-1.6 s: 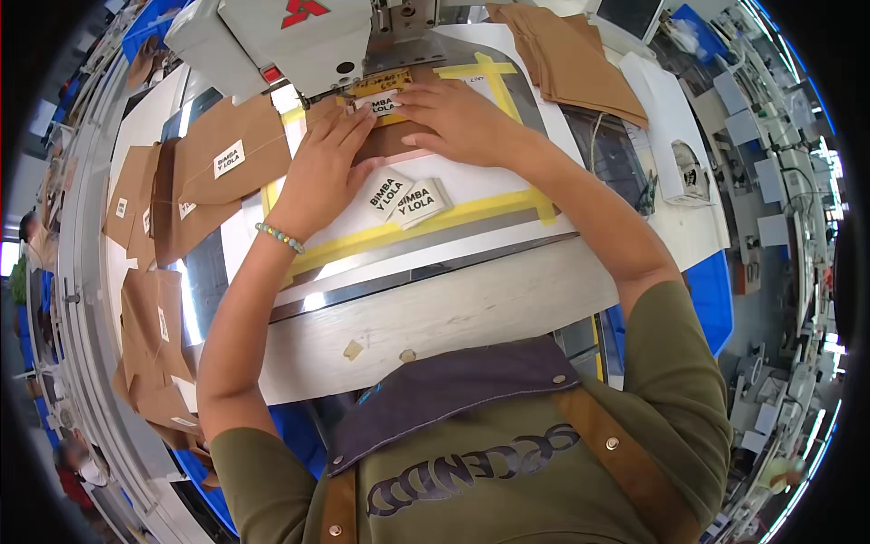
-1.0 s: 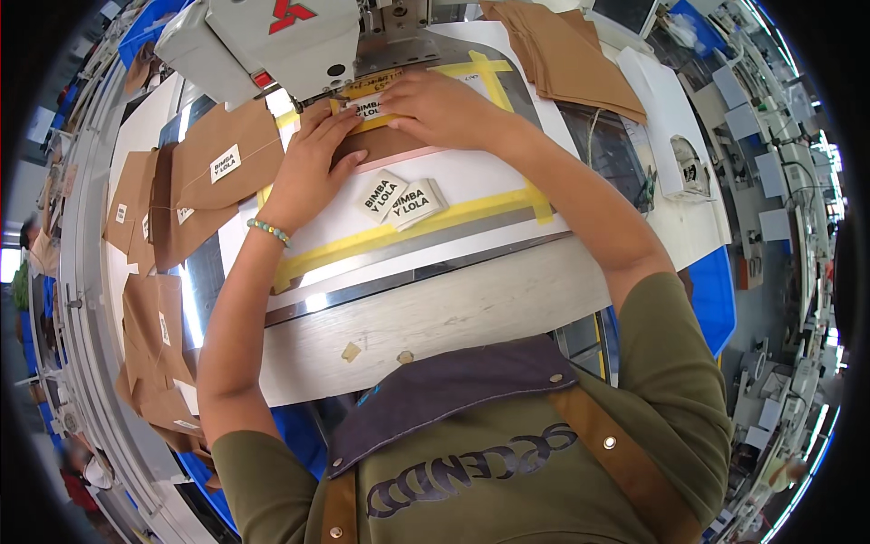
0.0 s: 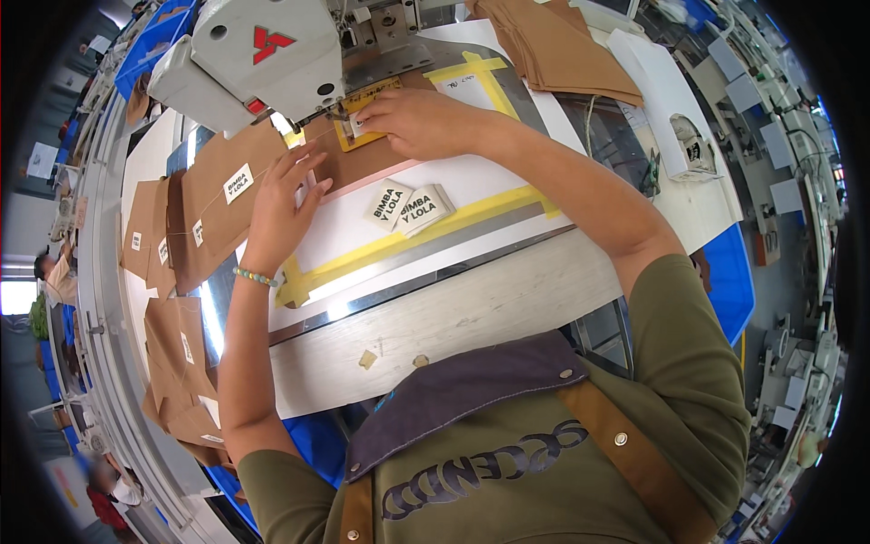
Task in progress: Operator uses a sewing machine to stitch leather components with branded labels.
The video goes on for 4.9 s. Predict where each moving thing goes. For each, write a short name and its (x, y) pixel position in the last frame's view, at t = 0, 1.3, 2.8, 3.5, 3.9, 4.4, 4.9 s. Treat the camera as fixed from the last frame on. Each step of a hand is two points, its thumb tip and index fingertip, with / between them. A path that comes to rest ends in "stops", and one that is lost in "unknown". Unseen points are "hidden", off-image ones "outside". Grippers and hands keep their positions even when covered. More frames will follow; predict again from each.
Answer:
brown leather panel: (364, 152) (388, 123) (364, 134) (348, 136) (374, 137) (281, 155) (237, 178)
brown leather panel with label: (237, 182) (237, 182) (237, 182) (237, 182) (237, 182) (203, 205) (186, 217)
white BIMBA Y LOLA label: (364, 120) (360, 109) (332, 122) (329, 120) (362, 118) (280, 152) (233, 179)
left hand: (324, 185)/(321, 158) (341, 160)/(335, 128) (331, 155)/(341, 127) (302, 179)/(295, 144) (319, 165)/(323, 149) (243, 203)/(249, 190) (177, 226)/(178, 199)
right hand: (395, 138)/(366, 130) (465, 51)/(458, 45) (456, 64)/(454, 60) (457, 58)/(453, 55) (555, 75)/(555, 65) (564, 81)/(562, 74) (572, 65)/(570, 65)

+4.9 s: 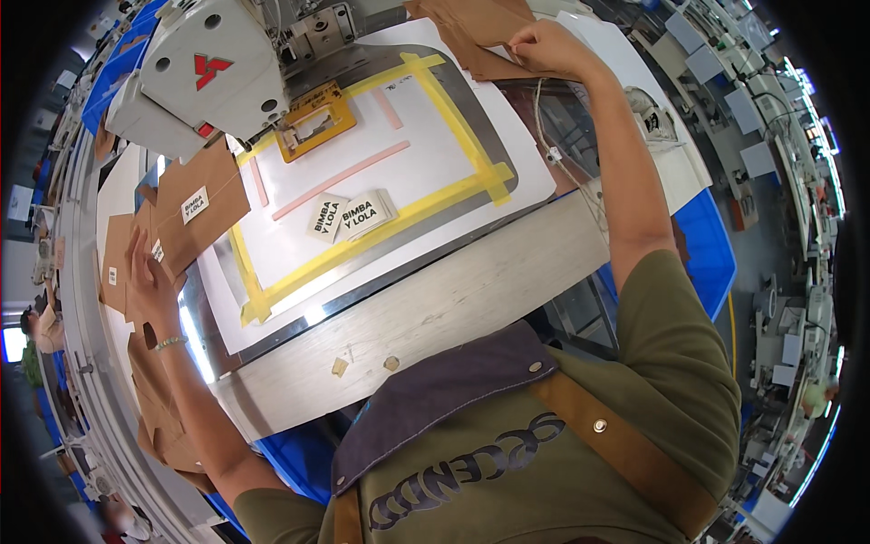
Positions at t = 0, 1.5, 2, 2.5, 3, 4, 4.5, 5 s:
brown leather panel: (487, 38) (319, 145) (316, 148) (311, 152) (303, 156) stops
white BIMBA Y LOLA label: (326, 218) (326, 218) (326, 218) (326, 218) (326, 218) (326, 218) (301, 179) (307, 134)
left hand: (146, 257)/(144, 231) (277, 199)/(277, 190) (280, 223)/(276, 189) (266, 227)/(265, 193) (281, 232)/(283, 200) (286, 235)/(283, 207) (265, 234)/(263, 209) (308, 191)/(302, 160)
right hand: (515, 51)/(514, 51) (376, 152)/(369, 135) (402, 155)/(380, 122) (414, 165)/(386, 132) (421, 170)/(389, 139) (378, 191)/(361, 178) (334, 179)/(331, 181) (324, 142)/(322, 134)

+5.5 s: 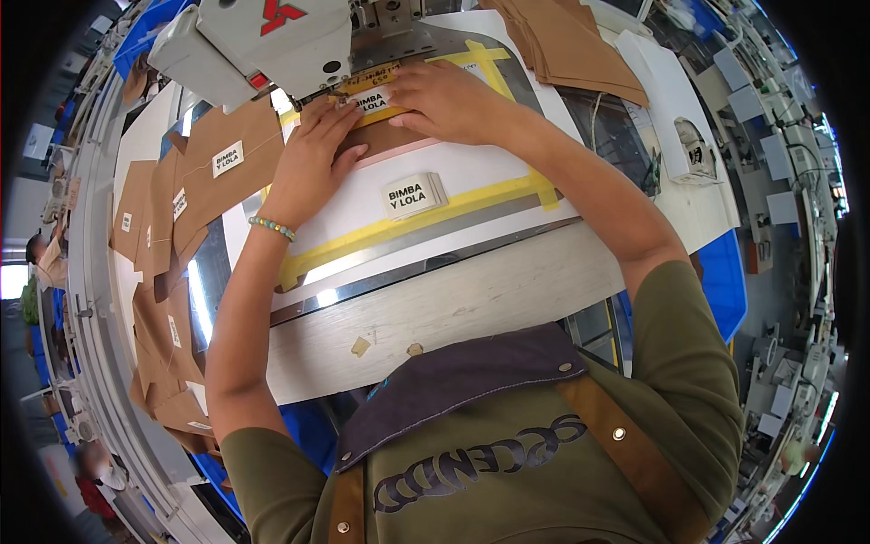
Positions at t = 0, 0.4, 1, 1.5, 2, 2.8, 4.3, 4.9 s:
brown leather panel: (381, 133) (381, 133) (381, 133) (381, 133) (381, 133) (374, 127) (360, 117) (357, 117)
white BIMBA Y LOLA label: (371, 101) (362, 104) (362, 106) (360, 97) (363, 89) (340, 110) (318, 105) (327, 100)
left hand: (357, 148)/(358, 111) (351, 145)/(352, 115) (317, 153)/(316, 130) (315, 156)/(315, 133) (314, 155)/(317, 129) (328, 147)/(333, 119) (321, 131)/(316, 104) (288, 157)/(286, 117)
right hand: (396, 126)/(395, 103) (389, 115)/(370, 113) (395, 106)/(364, 111) (391, 102)/(363, 103) (397, 108)/(379, 93) (482, 38)/(475, 34) (468, 56)/(465, 50) (577, 6)/(572, 3)

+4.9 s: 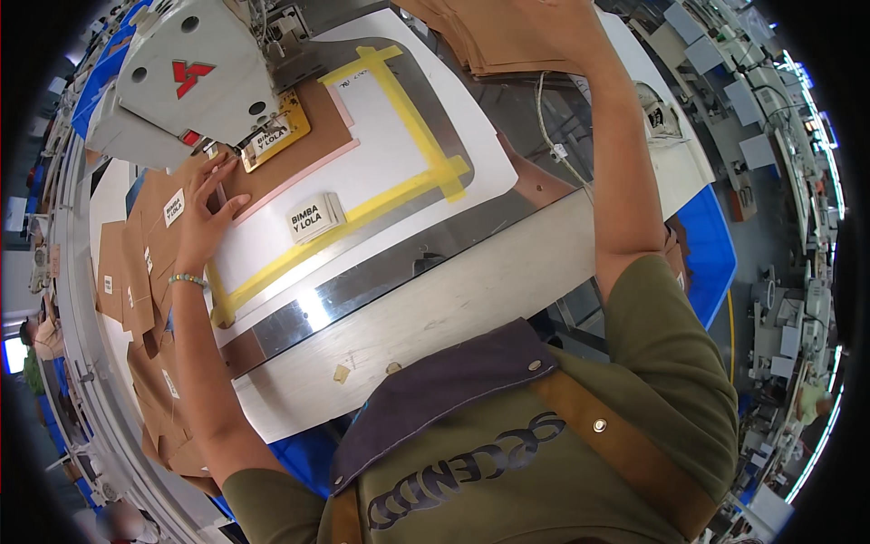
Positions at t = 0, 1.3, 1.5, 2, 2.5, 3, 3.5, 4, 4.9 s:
brown leather panel: (292, 152) (308, 155) (222, 177) (188, 196) stops
brown leather panel: (503, 30) (422, 57) (426, 56) (362, 102) (329, 144) (313, 157) (308, 157) (308, 158) (300, 167)
white BIMBA Y LOLA label: (270, 136) (293, 134) (223, 175) (186, 199) stops
white BIMBA Y LOLA label: (307, 220) (307, 220) (307, 220) (307, 220) (307, 220) (307, 220) (307, 220) (307, 220) (344, 224)
left hand: (243, 199)/(234, 160) (266, 186)/(260, 183) (198, 219)/(195, 219) (180, 244)/(175, 222) (295, 223)/(287, 182) (270, 234)/(260, 196) (273, 236)/(263, 195) (286, 243)/(278, 201) (274, 240)/(266, 204)
right hand: outside (397, 119)/(382, 114) (410, 102)/(397, 97) (330, 173)/(312, 178) (403, 109)/(392, 93) (409, 153)/(386, 123) (414, 167)/(388, 131) (416, 169)/(387, 139) (379, 223)/(367, 211)

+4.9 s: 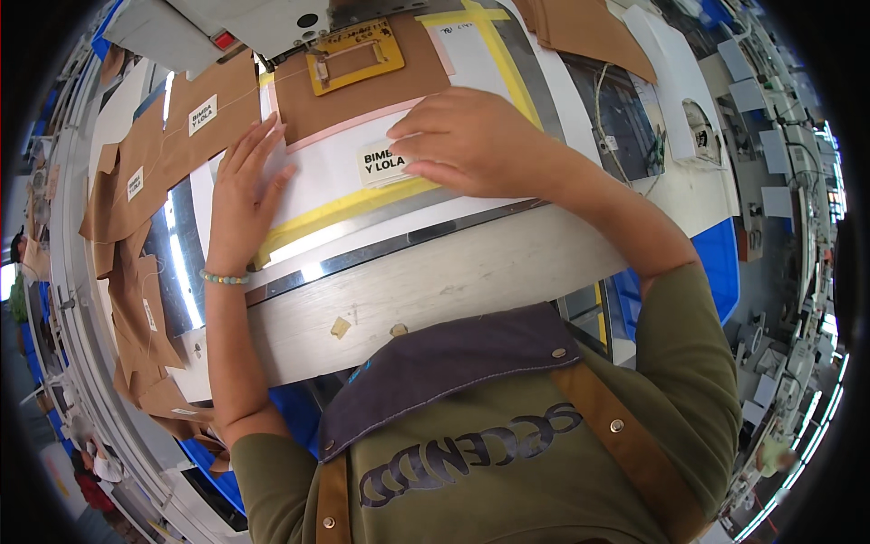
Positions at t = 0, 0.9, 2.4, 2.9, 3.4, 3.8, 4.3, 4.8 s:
brown leather panel: (359, 92) (359, 92) (359, 92) (359, 92) (359, 92) (377, 58) (348, 83) (354, 82)
white BIMBA Y LOLA label: (385, 160) (353, 62) (346, 65) (343, 57) (346, 46) (350, 44) (319, 71) (321, 71)
left hand: (290, 170)/(289, 129) (299, 147)/(300, 107) (302, 118)/(301, 83) (287, 124)/(284, 93) (285, 129)/(284, 96) (306, 114)/(308, 76) (310, 118)/(312, 84) (311, 116)/(321, 79)
right hand: (416, 171)/(405, 155) (381, 65)/(375, 57) (381, 66)/(346, 69) (377, 63)/(344, 63) (391, 60)/(366, 50) (516, 13)/(508, 2) (505, 16)/(498, 4) (496, 19)/(489, 11)

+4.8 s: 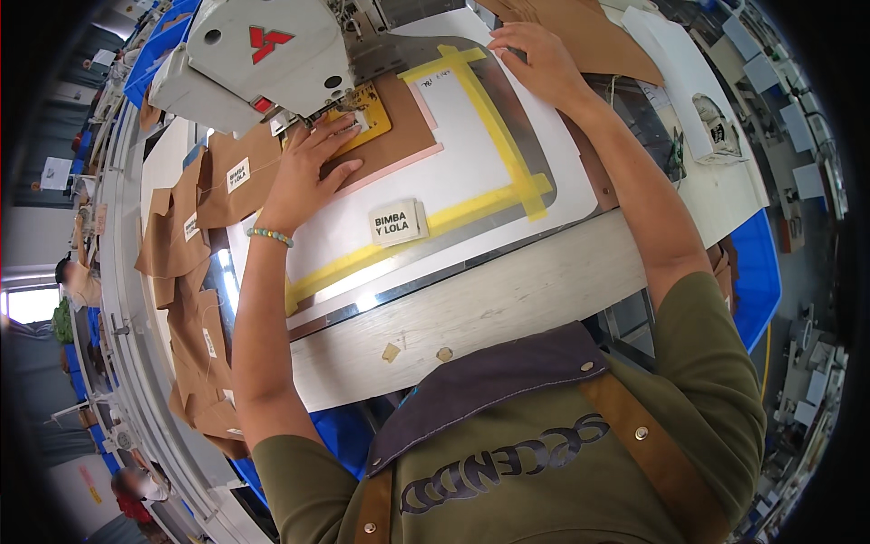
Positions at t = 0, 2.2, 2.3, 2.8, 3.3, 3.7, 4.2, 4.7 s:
brown leather panel: (192, 223) (192, 223) (192, 223) (192, 223) (149, 315) (162, 386) (216, 393) (216, 393)
brown leather panel: (239, 174) (239, 174) (239, 174) (180, 240) (186, 299) (191, 286) stops
brown leather panel: (381, 136) (334, 148) (280, 160) (250, 201) (250, 201) (250, 201) (263, 184) (249, 187)
brown leather panel: hidden (576, 30) (572, 33) (566, 12) (519, 22) (517, 37) (472, 67) (437, 82)
white BIMBA Y LOLA label: (190, 224) (190, 224) (184, 238) (166, 285) (155, 326) (169, 393) (214, 390) (214, 390)
white BIMBA Y LOLA label: (238, 174) (238, 174) (238, 174) (188, 237) (190, 293) (194, 286) stops
white BIMBA Y LOLA label: (352, 124) (340, 144) (284, 162) (248, 202) (248, 202) (248, 202) (263, 190) (244, 193)
left hand: (350, 164)/(354, 129) (285, 181)/(282, 178) (246, 211)/(244, 209) (217, 199)/(191, 183) (189, 278)/(166, 265) (174, 316)/(171, 338) (285, 192)/(255, 171) (267, 224)/(243, 175)
right hand: (502, 51)/(494, 44) (581, 65)/(577, 58) (577, 60)/(572, 53) (595, 8)/outside (515, 71)/(501, 61) (502, 88)/(488, 76) (451, 129)/(433, 126) (411, 151)/(389, 154)

